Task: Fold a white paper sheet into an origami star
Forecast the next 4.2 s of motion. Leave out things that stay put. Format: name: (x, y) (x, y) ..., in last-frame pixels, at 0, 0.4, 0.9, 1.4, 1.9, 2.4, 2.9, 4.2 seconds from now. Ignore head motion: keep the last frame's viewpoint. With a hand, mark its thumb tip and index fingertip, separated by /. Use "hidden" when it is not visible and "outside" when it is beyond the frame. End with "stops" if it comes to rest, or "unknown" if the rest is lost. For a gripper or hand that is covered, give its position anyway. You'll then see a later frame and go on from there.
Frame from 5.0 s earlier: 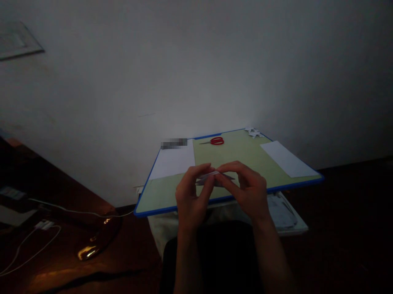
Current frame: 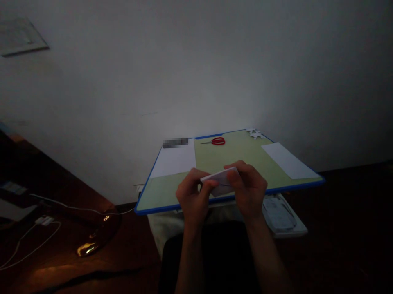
folded white paper: (220, 181) (220, 183) (223, 185) (222, 187) (221, 188) (221, 189) (213, 183) (216, 168)
left hand: (217, 179)/(213, 184) (220, 182)/(218, 181) (223, 184)/(221, 178) (221, 181)/(227, 178) (221, 180)/(226, 178) (213, 176)/(216, 180) (208, 174)/(207, 176) (213, 173)/(207, 164)
right hand: (226, 173)/(226, 173) (227, 181)/(227, 179) (228, 182)/(228, 182) (224, 182)/(221, 181) (225, 182)/(220, 179) (222, 177)/(222, 181) (219, 176)/(220, 177) (216, 179)/(212, 166)

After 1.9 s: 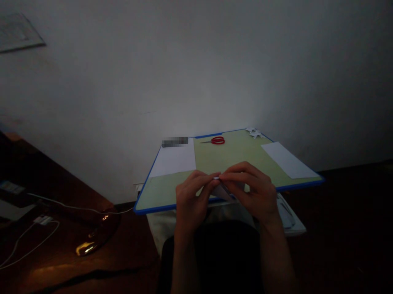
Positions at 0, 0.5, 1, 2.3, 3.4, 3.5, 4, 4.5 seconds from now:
folded white paper: (219, 188) (219, 189) (212, 183) (215, 168) (219, 178) (220, 179) (224, 181) (220, 186)
left hand: (219, 180)/(225, 178) (211, 176)/(215, 180) (206, 174)/(206, 175) (211, 173)/(206, 164) (212, 172)/(209, 174) (214, 174)/(211, 173) (219, 181)/(219, 184) (217, 185)/(218, 188)
right hand: (224, 182)/(219, 179) (220, 177)/(221, 180) (218, 175)/(219, 177) (214, 179)/(211, 166) (230, 170)/(227, 170) (232, 167)/(228, 168) (219, 186)/(219, 180) (227, 184)/(222, 179)

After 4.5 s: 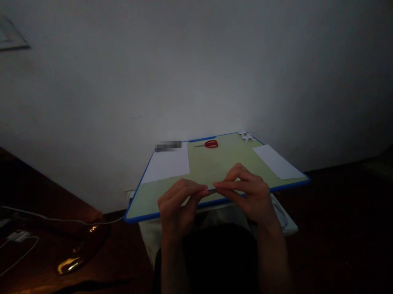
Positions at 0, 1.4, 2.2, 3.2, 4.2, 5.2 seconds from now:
folded white paper: (211, 191) (208, 183) (218, 179) (216, 182) (213, 175) (218, 179)
left hand: (209, 190)/(209, 194) (212, 189)/(205, 174) (206, 183)/(205, 182) (212, 185)/(209, 187) (210, 176)/(205, 177) (219, 179)/(216, 187)
right hand: (219, 189)/(213, 184) (224, 176)/(219, 167) (223, 176)/(223, 181) (218, 181)/(219, 184) (219, 172)/(217, 175) (227, 163)/(227, 180)

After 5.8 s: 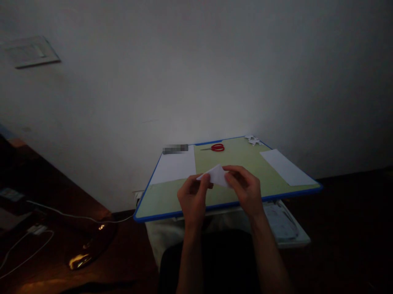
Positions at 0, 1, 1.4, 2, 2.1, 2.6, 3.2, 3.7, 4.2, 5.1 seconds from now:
folded white paper: (216, 176) (212, 189) (213, 190) (209, 186) (210, 184) (218, 172) (215, 177) (215, 175) (213, 180) (214, 186)
left hand: (209, 174)/(209, 179) (206, 177)/(204, 193) (208, 176)/(207, 191) (197, 176)/(208, 187) (201, 176)/(213, 187) (215, 180)/(216, 173) (212, 179)/(211, 179) (212, 185)/(211, 170) (218, 183)/(203, 164) (218, 189)/(217, 177)
right hand: (228, 172)/(222, 173) (217, 185)/(214, 188) (217, 185)/(215, 187) (220, 181)/(216, 179) (223, 178)/(218, 177) (219, 181)/(225, 156) (223, 178)/(222, 165) (224, 178)/(220, 182) (220, 178)/(219, 166) (224, 183)/(223, 186)

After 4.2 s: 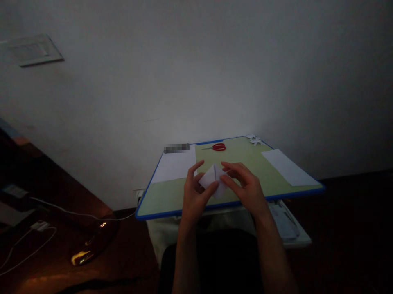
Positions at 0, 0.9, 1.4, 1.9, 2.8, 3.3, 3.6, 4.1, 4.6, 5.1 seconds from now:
folded white paper: (214, 179) (216, 184) (211, 180) (209, 179) (216, 182) (219, 185) (218, 186) stops
left hand: (220, 182)/(204, 163) (220, 189)/(218, 176) (219, 181)/(215, 174) (213, 179)/(208, 171) (218, 178)/(213, 171) (220, 183)/(216, 183) stops
right hand: (222, 177)/(221, 165) (225, 182)/(225, 185) (219, 179)/(219, 179) (220, 175)/(217, 171) (222, 176)/(221, 168) (224, 178)/(221, 174) (221, 181)/(219, 176) (222, 181)/(219, 175) (221, 181)/(219, 178) (221, 180)/(219, 178)

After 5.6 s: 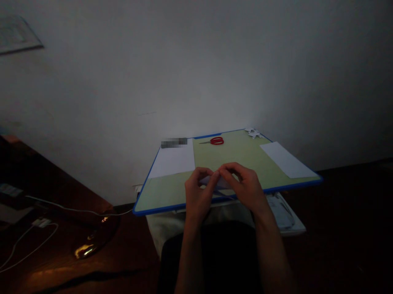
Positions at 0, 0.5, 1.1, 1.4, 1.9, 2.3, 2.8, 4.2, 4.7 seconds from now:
left hand: (219, 173)/(214, 176) (225, 177)/(219, 175) (224, 174)/(221, 175) (223, 175)/(219, 176) (226, 179)/(224, 179) (225, 179)/(223, 181) (218, 176)/(221, 185) (222, 181)/(221, 179) (225, 185)/(227, 184)
right hand: (221, 170)/(218, 173) (227, 166)/(223, 169) (226, 166)/(223, 169) (226, 167)/(223, 170) (227, 167)/(224, 169) (225, 169)/(221, 171) (222, 169)/(220, 172) (231, 171)/(228, 174) (234, 172)/(231, 176)

